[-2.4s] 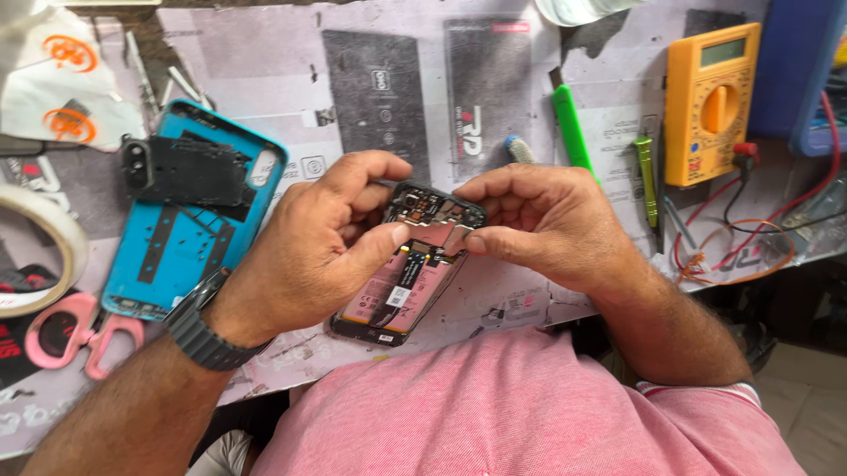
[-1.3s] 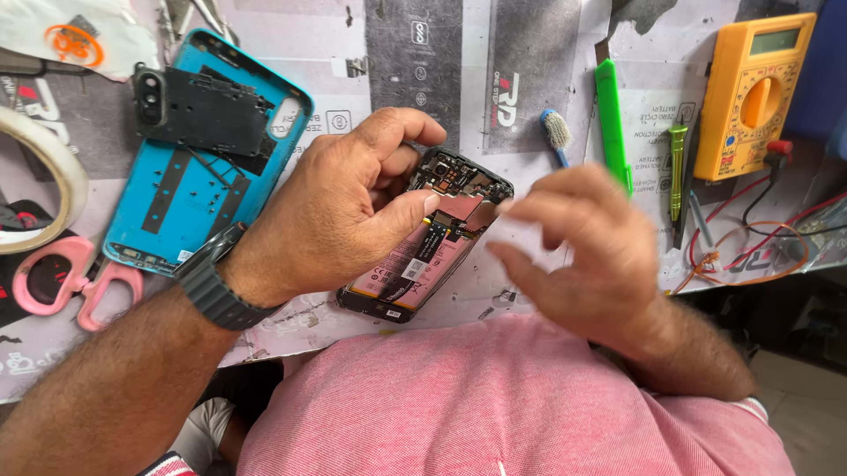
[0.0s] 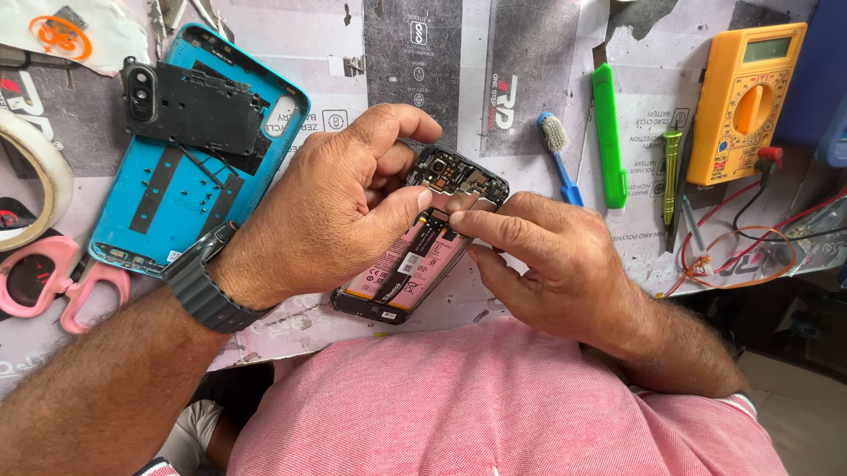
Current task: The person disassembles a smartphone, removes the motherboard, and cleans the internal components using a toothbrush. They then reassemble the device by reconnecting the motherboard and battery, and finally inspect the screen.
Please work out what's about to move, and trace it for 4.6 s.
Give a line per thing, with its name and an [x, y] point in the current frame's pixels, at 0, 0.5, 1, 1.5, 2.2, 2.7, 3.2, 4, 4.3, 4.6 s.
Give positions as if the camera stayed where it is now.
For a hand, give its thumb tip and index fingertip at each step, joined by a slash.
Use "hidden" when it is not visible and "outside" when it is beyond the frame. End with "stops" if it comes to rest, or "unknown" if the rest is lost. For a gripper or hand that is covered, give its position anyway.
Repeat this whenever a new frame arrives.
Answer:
opened smartphone with exposed battery and motherboard: [421, 238] [413, 239] [413, 240] [414, 243] [414, 248] stops
left hand: [426, 191]/[435, 133] [431, 188]/[437, 126] [425, 194]/[431, 134] [421, 197]/[429, 137] [436, 211]/[430, 168] [435, 211]/[434, 175] [433, 211]/[436, 183] [435, 216]/[426, 183] [418, 198]/[428, 175] [412, 199]/[429, 169]
right hand: [473, 247]/[457, 212] [474, 256]/[467, 234] [449, 288]/[403, 248] [478, 223]/[470, 170] [470, 222]/[456, 196] [467, 221]/[453, 198] [454, 202]/[443, 190] [458, 220]/[447, 197] [459, 213]/[448, 188] [461, 214]/[449, 189]

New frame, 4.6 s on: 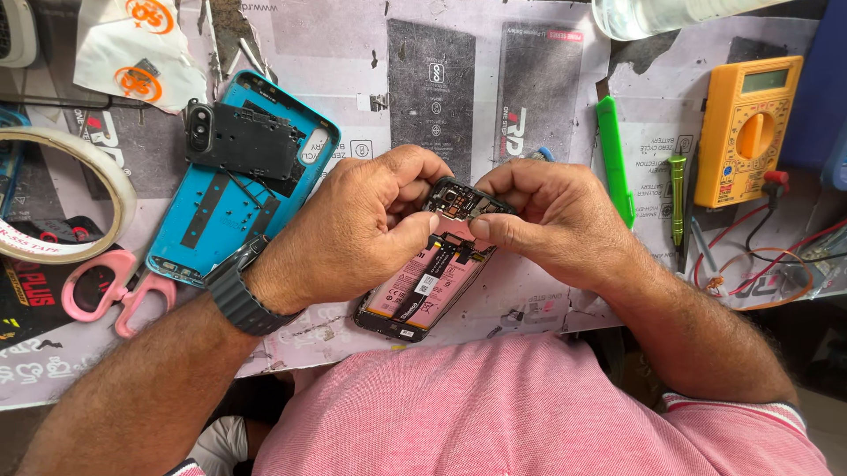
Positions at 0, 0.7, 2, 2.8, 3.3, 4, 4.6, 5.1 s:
left hand: [435, 215]/[451, 187] [463, 228]/[454, 193] [467, 227]/[458, 201] [458, 226]/[459, 199] [446, 224]/[457, 198] [444, 227]/[451, 199] [441, 216]/[453, 196] [443, 223]/[457, 192]
right hand: [479, 228]/[468, 205] [482, 235]/[470, 212] [501, 231]/[483, 209] [485, 237]/[479, 203] [474, 230]/[471, 203] [475, 219]/[466, 202] [480, 234]/[470, 194] [512, 235]/[485, 193]

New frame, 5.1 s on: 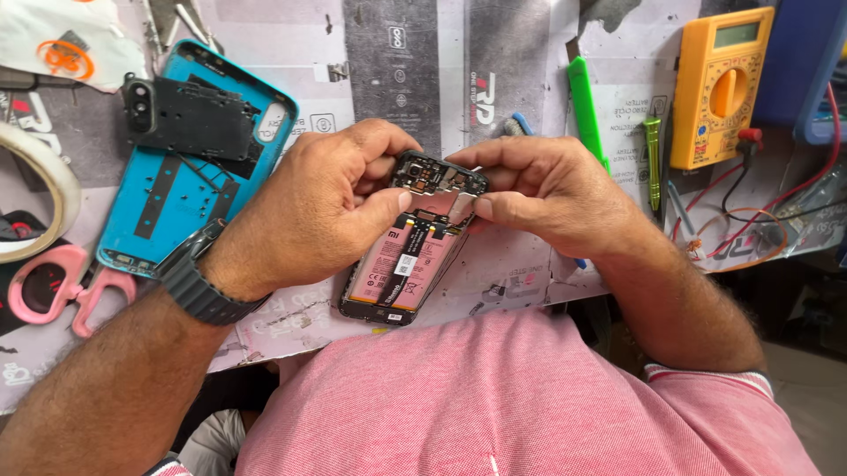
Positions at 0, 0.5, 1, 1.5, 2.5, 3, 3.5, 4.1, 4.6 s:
left hand: [405, 194]/[419, 162] [410, 195]/[423, 162] [404, 196]/[415, 156] [402, 193]/[413, 154] [428, 202]/[406, 153] [429, 201]/[408, 151] [432, 203]/[407, 147] [430, 204]/[404, 143] [393, 200]/[395, 134]
right hand: [481, 206]/[452, 164] [479, 202]/[455, 170] [477, 208]/[458, 161] [460, 218]/[453, 157] [452, 218]/[446, 160] [447, 214]/[443, 161] [446, 217]/[438, 161] [441, 217]/[430, 160] [444, 218]/[437, 161]

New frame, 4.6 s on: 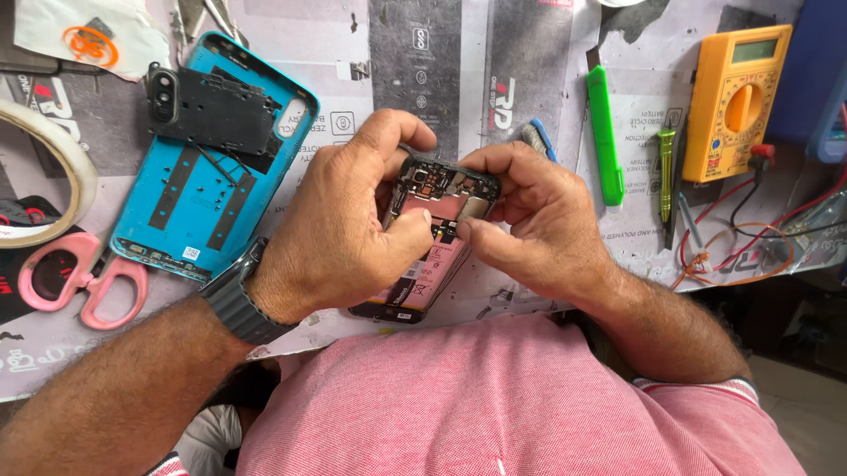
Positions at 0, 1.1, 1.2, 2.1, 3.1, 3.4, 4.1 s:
left hand: [417, 209]/[423, 142] [428, 227]/[437, 154] [428, 224]/[441, 151] [435, 210]/[442, 149] [438, 212]/[439, 147] [441, 208]/[445, 142] [419, 216]/[426, 133]
right hand: [463, 227]/[459, 170] [461, 221]/[467, 168] [459, 225]/[465, 168] [450, 222]/[457, 172] [448, 222]/[455, 173] [446, 221]/[452, 174] [459, 226]/[453, 171]

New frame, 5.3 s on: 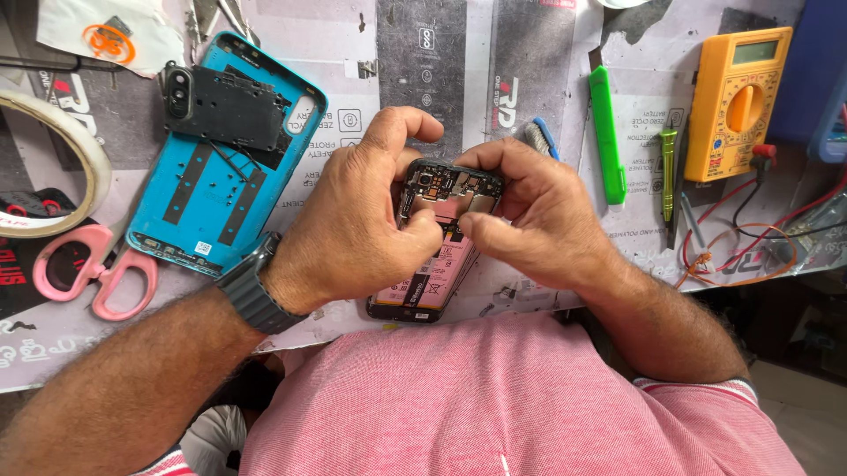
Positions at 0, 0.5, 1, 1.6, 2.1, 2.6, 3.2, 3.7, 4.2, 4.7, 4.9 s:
opened smartphone with exposed battery and motherboard: [434, 242] [427, 242] [430, 241] [427, 239] [426, 243] [425, 243] [435, 242] [435, 241] [434, 240] [439, 222] [435, 210]
left hand: [425, 211]/[429, 131] [431, 209]/[429, 129] [441, 211]/[438, 127] [441, 208]/[433, 129] [450, 216]/[433, 135] [438, 211]/[434, 131] [427, 205]/[433, 143] [428, 209]/[428, 145] [421, 206]/[432, 156] [425, 175]/[417, 137] [412, 158]/[405, 130]
right hand: [465, 222]/[456, 170] [473, 216]/[448, 165] [458, 218]/[447, 166] [458, 217]/[450, 164] [460, 226]/[445, 169] [458, 222]/[445, 170] [451, 217]/[449, 169] [451, 215]/[451, 174] [479, 194]/[462, 159] [526, 249]/[597, 214] [491, 311]/[546, 282]

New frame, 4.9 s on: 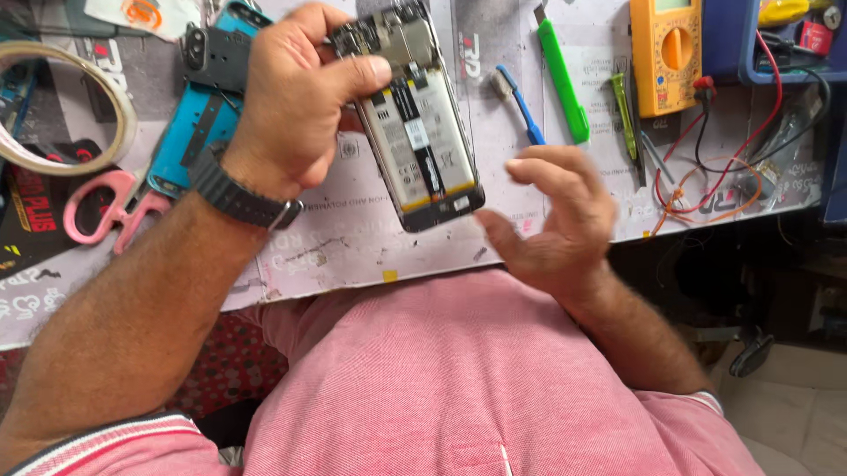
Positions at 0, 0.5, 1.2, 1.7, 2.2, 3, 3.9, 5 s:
opened smartphone with exposed battery and motherboard: [410, 116] [422, 132] [404, 95] [415, 89] [421, 88] [425, 89] [432, 86] [432, 89]
left hand: [384, 65]/[375, 39] [396, 77]/[401, 37] [420, 133]/[444, 89] [437, 163]/[380, 19] [437, 159]/[373, 16] [441, 162]/[369, 14] [446, 171]/[373, 16] [445, 174]/[374, 18]
right hand: [472, 206]/[516, 161] [481, 190]/[476, 136] [453, 147]/[464, 117] [433, 114]/[439, 96] [439, 120]/[443, 97] [444, 120]/[450, 98] [450, 125]/[456, 104] [448, 123]/[456, 104]

